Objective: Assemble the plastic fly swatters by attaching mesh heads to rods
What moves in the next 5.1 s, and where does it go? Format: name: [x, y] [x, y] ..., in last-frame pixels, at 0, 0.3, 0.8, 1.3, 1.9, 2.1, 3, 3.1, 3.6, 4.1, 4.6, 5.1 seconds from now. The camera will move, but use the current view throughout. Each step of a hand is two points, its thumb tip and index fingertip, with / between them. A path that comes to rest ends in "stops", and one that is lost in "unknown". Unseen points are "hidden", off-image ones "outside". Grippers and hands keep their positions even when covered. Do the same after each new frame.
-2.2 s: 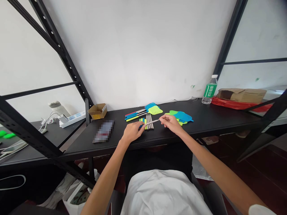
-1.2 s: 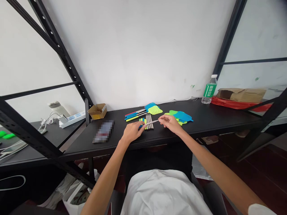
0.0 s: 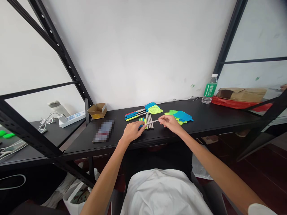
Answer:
blue mesh swatter head: [182, 115] [182, 115] [182, 115] [182, 115] [181, 114] [182, 114] [182, 104] [178, 105] [173, 108] [173, 107] [169, 109] [171, 112]
right hand: [159, 120]/[158, 121] [159, 120]/[159, 122] [159, 120]/[160, 122] [159, 121]/[159, 123] [179, 115]/[185, 107] [179, 118]/[185, 109] [192, 97]/[177, 101] [182, 101]/[173, 104] [165, 111]/[164, 113] [163, 112]/[159, 112] [160, 116]/[157, 116] [162, 114]/[159, 117]

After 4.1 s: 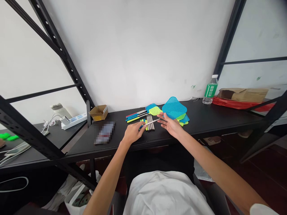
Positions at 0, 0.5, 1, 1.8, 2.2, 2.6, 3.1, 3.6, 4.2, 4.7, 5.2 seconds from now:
blue mesh swatter head: [174, 108] [170, 110] [172, 114] [167, 112] [168, 113] [169, 111] [169, 109] stops
right hand: [163, 113]/[160, 114] [161, 117]/[158, 117] [163, 116]/[159, 118] [165, 115]/[163, 117] [165, 115]/[166, 117] [165, 115]/[167, 117] [164, 115]/[167, 117] [165, 113]/[165, 115] [164, 114]/[166, 111] [164, 114]/[167, 110] [170, 110]/[167, 112]

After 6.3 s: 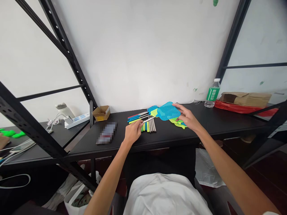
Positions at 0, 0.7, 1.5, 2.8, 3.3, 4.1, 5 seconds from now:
right hand: [177, 116]/[172, 105] [178, 113]/[174, 106] [176, 112]/[174, 107] [176, 112]/[174, 112] [178, 111]/[175, 106] [176, 113]/[175, 114] [177, 112]/[174, 110]

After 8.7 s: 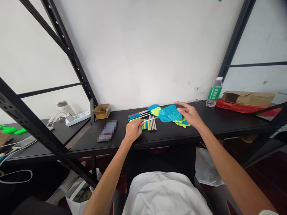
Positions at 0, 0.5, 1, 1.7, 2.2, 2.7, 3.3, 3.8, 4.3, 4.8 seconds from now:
right hand: [178, 109]/[174, 104] [178, 110]/[173, 108] [178, 111]/[172, 110] [177, 110]/[173, 107] [178, 112]/[171, 108] [177, 112]/[171, 110] [176, 113]/[172, 112] [175, 113]/[175, 116] [174, 113]/[177, 118] [174, 111]/[171, 110]

